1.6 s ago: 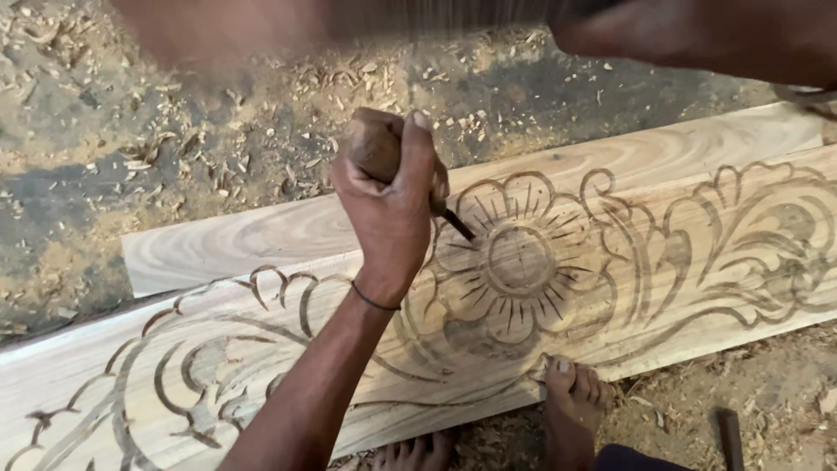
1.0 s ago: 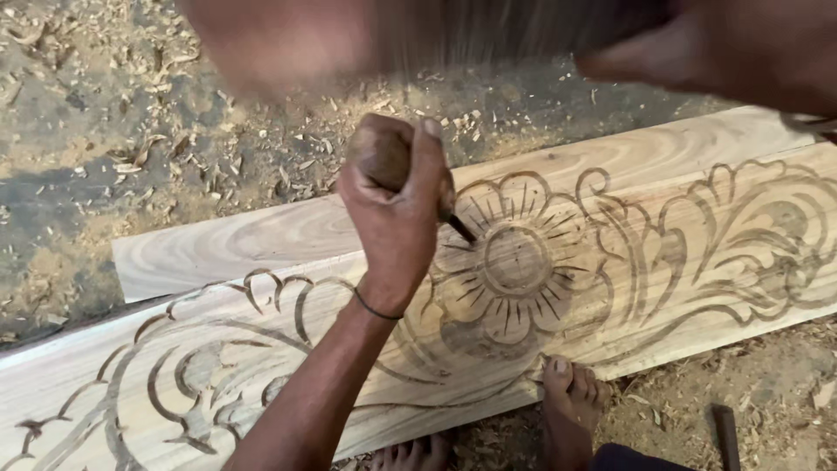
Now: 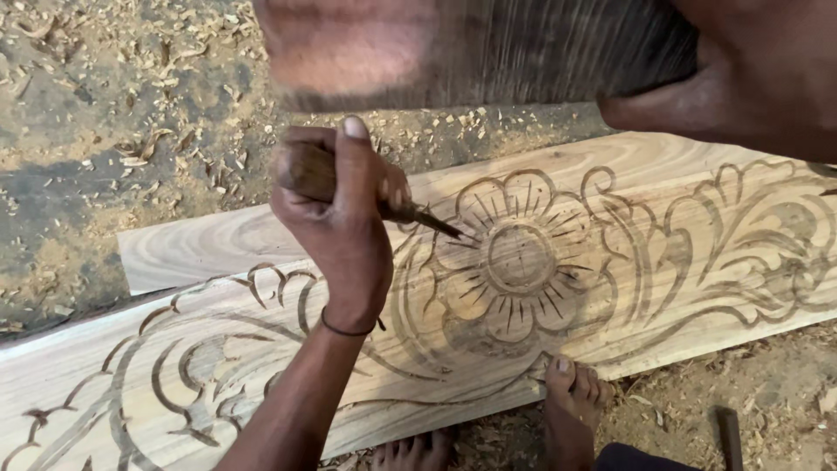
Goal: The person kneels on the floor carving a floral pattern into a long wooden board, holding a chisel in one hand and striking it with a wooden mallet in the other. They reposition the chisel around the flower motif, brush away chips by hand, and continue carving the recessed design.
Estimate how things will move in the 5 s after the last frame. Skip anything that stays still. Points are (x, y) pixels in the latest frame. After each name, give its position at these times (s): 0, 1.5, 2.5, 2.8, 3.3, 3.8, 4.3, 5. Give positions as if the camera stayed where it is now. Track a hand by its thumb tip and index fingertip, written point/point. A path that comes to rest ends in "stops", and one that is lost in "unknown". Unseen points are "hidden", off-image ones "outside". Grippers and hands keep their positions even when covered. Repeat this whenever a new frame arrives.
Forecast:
wooden-handled carving chisel: (377, 203) hidden (401, 263) (401, 259) (393, 239) (352, 209) (431, 203) (446, 225)
wooden block mallet: (523, 46) (397, 216) (459, 149) (399, 154) (457, 108) (539, 121) (660, 269) (654, 282)
left hand: (366, 133)/(362, 152) (442, 263)/(430, 269) (415, 238)/(418, 247) (411, 242)/(408, 251) (377, 217)/(374, 227) (321, 161)/(322, 171) (422, 161)/(405, 169) (452, 198)/(433, 207)
right hand: (554, 384)/(569, 363) (548, 382)/(559, 360) (541, 383)/(556, 362) (540, 385)/(556, 361) (547, 220)/(464, 176) (579, 182)/(526, 60) (636, 302)/(668, 229) (632, 310)/(668, 245)

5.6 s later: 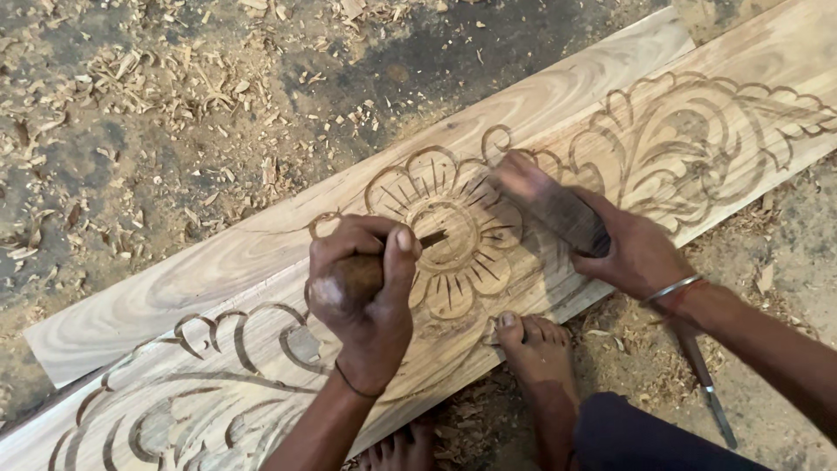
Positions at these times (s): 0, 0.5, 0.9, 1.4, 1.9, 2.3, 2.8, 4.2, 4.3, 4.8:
wooden-handled carving chisel: (379, 268) hidden hidden hidden (376, 216) (388, 198) (393, 171) (345, 128) (285, 80) (367, 227)
wooden block mallet: (582, 229) (462, 165) (436, 169) (459, 157) (406, 54) (430, 84) (429, 30) (579, 49) (582, 49) (481, 52)
left hand: (403, 235)/(378, 245) (393, 261)/(383, 251) (378, 262)/(365, 254) (381, 261)/(361, 248) (384, 180)/(388, 206) (384, 154)/(393, 173) (403, 123)/(399, 140) (366, 56)/(353, 63) (340, 21)/(318, 35) (377, 173)/(381, 210)
right hand: (575, 267)/(579, 198) (495, 318)/(505, 315) (506, 321)/(514, 317) (513, 319)/(517, 320) (508, 326)/(512, 318) (510, 324)/(512, 324) (509, 327)/(514, 323) (505, 341)/(507, 333) (504, 349)/(507, 339) (502, 339)/(509, 338)

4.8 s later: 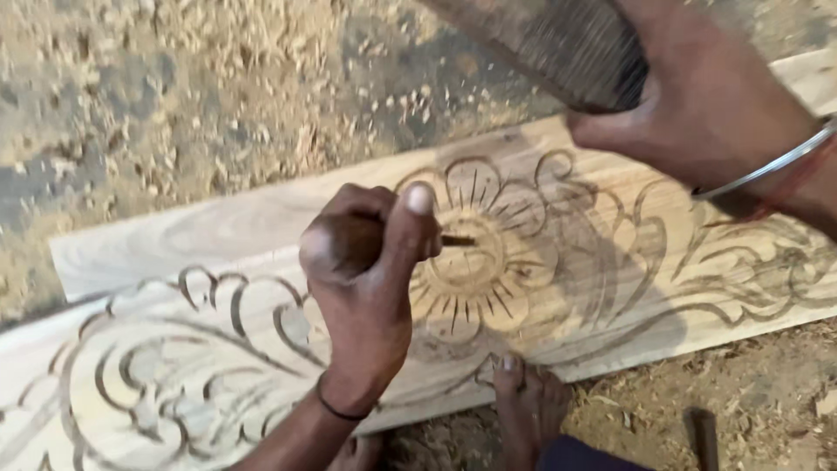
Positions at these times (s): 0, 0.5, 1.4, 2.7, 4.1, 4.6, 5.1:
wooden-handled carving chisel: (390, 243) (386, 311) (392, 316) (437, 333) hidden hidden (390, 264)
wooden block mallet: (582, 50) (552, 47) (529, 92) (530, 140) (571, 249) (545, 200) (366, 130)
left hand: (416, 186)/(411, 227) (404, 285)/(404, 299) (423, 293)/(401, 310) (503, 324)/(452, 318) (409, 289)/(398, 291) (398, 267)/(404, 276) (397, 249)/(407, 265)
right hand: (511, 364)/(518, 364) (487, 342)/(519, 307) (536, 179)/(525, 36) (534, 209)/(515, 63) (475, 282)/(326, 428) (430, 245)/(257, 329) (497, 350)/(515, 326)

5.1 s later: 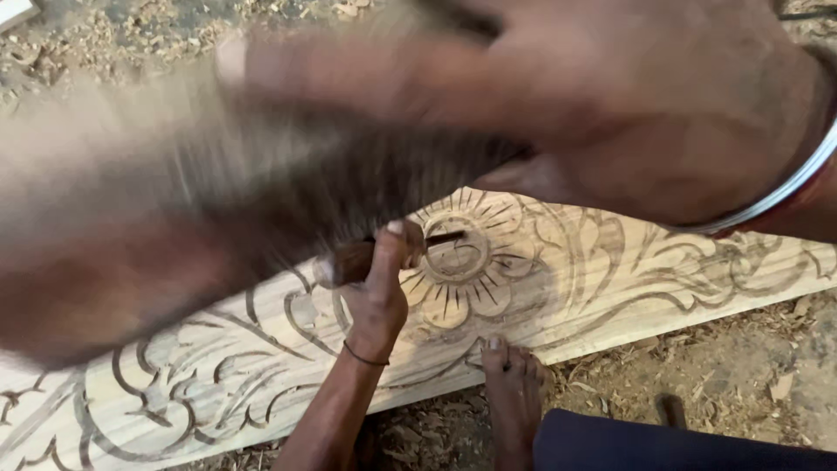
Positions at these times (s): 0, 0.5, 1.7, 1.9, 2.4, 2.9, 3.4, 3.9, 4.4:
wooden-handled carving chisel: (390, 253) (399, 221) (437, 185) (427, 192) (393, 174) (525, 85) (566, 132) (569, 127) (556, 122)
wooden block mallet: (366, 157) (430, 103) (523, 66) (505, 87) (576, 95) (605, 223) (616, 223) (669, 145) (712, 83)
left hand: (396, 239)/(404, 255) (406, 197)/(402, 217) (457, 145)/(437, 170) (441, 156)/(431, 181) (404, 115)/(394, 110) (536, 89)/(534, 63) (616, 107)/(598, 73) (612, 110)/(604, 79) (596, 104)/(582, 98)
right hand: (484, 358)/(501, 335) (489, 367)/(499, 344) (495, 374)/(501, 350) (484, 320)/(493, 277) (573, 151)/(555, 53) (582, 252)/(602, 191) (579, 248)/(601, 204) (503, 413)/(511, 401) (504, 400)/(506, 394)

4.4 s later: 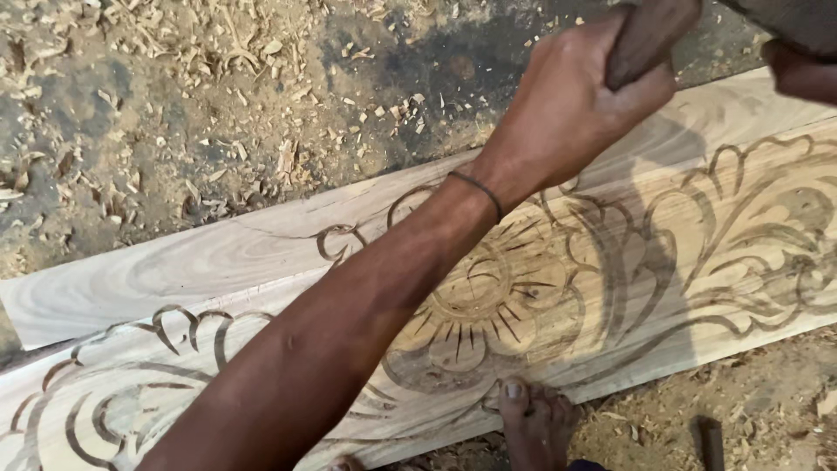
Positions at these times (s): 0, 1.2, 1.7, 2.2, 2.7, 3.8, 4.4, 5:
wooden-handled carving chisel: (602, 98) (477, 113) (473, 126) (444, 138) (415, 149) (377, 149) (406, 129) (511, 113)
wooden block mallet: (791, 20) hidden hidden hidden outside (589, 163) (588, 175) (727, 42)
left hand: (665, 75)/(642, 63) (529, 43)/(505, 21) (519, 51)/(493, 41) (473, 62)/(444, 43) (419, 61)/(393, 59) (372, 42)/(384, 72) (435, 25)/(426, 85) (585, 78)/(567, 48)
right hand: (514, 391)/(515, 383) (510, 380)/(510, 382) (510, 379)/(514, 371) (507, 376)/(515, 366) (504, 378)/(511, 363) (504, 378)/(510, 375) (512, 375)/(521, 379) (524, 374)/(525, 381)

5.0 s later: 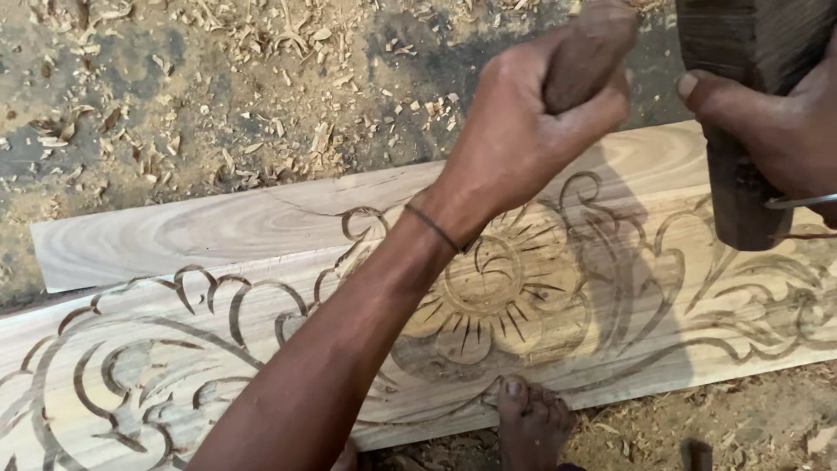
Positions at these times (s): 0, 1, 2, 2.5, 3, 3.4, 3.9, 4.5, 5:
wooden-handled carving chisel: (547, 118) (494, 116) (485, 109) (466, 115) (451, 132) (422, 151) (404, 178) (377, 227) (369, 245)
wooden block mallet: (745, 85) (704, 91) (810, 21) outside outside outside (431, 7) (375, 33) (296, 43)
left hand: (621, 91)/(606, 64) (549, 57)/(534, 71) (530, 43)/(514, 49) (498, 38)/(489, 46) (475, 47)/(468, 67) (437, 66)/(430, 81) (403, 101)/(376, 85) (342, 153)/(347, 180) (324, 175)/(326, 197)
right hand: (518, 385)/(518, 393) (516, 385)/(520, 377) (514, 388)/(519, 377) (522, 383)/(529, 377) (518, 390)/(524, 376) (512, 390)/(515, 372) (507, 390)/(516, 366) (506, 373)/(519, 358) (501, 321)/(515, 304)

